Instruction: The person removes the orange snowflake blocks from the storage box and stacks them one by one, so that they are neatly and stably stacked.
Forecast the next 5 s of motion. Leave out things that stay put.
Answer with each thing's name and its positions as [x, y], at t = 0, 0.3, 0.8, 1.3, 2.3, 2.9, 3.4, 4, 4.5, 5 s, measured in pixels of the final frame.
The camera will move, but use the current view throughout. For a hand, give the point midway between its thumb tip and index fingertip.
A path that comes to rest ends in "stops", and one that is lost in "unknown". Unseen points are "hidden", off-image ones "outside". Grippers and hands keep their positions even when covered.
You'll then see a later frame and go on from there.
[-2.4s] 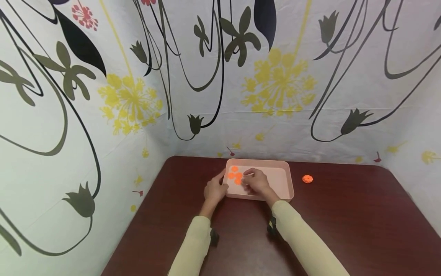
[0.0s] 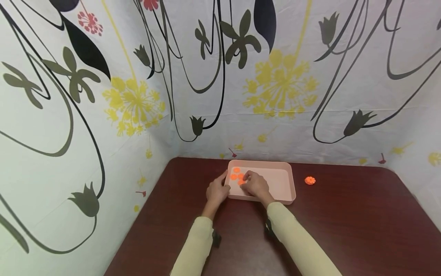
orange snowflake block: [241, 182] [241, 182] [242, 182] [243, 181] [245, 179] [259, 171] [286, 167] [311, 177] stops
right hand: [247, 184] [246, 184] [248, 184] [248, 183] [252, 178] [266, 170] [293, 167] [319, 174] [320, 177] [319, 179]

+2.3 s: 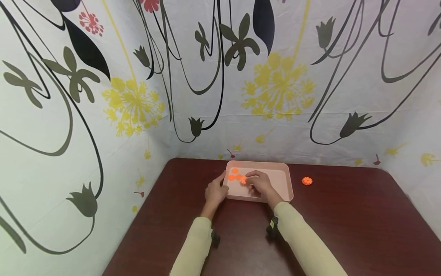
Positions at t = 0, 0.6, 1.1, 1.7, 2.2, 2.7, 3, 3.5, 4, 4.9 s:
orange snowflake block: [243, 179] [257, 172] [284, 168] [308, 177] stops
right hand: [250, 178] [264, 170] [290, 167] [315, 175] [316, 178] [316, 180] [316, 180] [314, 171] [295, 161] [261, 170]

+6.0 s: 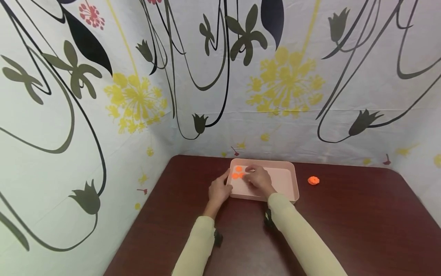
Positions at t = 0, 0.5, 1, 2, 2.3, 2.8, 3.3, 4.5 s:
orange snowflake block: [242, 175] [242, 175] [243, 176] [244, 177] [243, 177] [250, 173] [263, 167] [315, 178]
right hand: [249, 175] [247, 177] [248, 178] [248, 178] [248, 177] [256, 171] [270, 166] [324, 176]

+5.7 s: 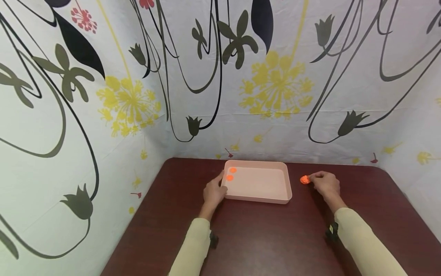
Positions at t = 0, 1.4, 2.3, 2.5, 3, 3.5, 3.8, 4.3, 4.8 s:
right hand: [314, 178] [270, 165] [238, 176] [238, 177] [235, 179] [235, 180] [235, 180] [236, 180] [239, 174]

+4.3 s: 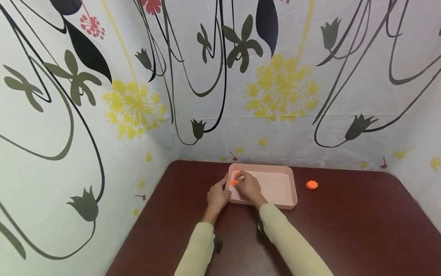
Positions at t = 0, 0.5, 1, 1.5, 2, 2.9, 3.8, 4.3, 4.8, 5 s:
orange snowflake block: [234, 182] [237, 178] [246, 175] [268, 174] [297, 176] [313, 182] stops
right hand: [240, 183] [243, 178] [252, 173] [275, 172] [304, 175] [320, 182] [321, 183] [321, 184] [323, 177] [319, 170]

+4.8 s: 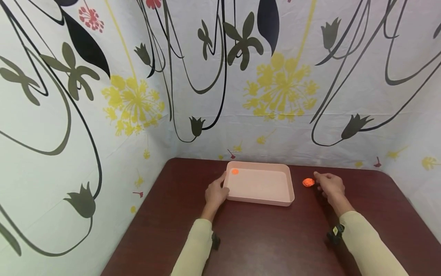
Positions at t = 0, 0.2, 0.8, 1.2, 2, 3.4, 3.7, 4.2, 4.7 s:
right hand: [319, 176] [316, 168] [284, 159] [260, 163] [245, 168] [241, 167] [238, 167] stops

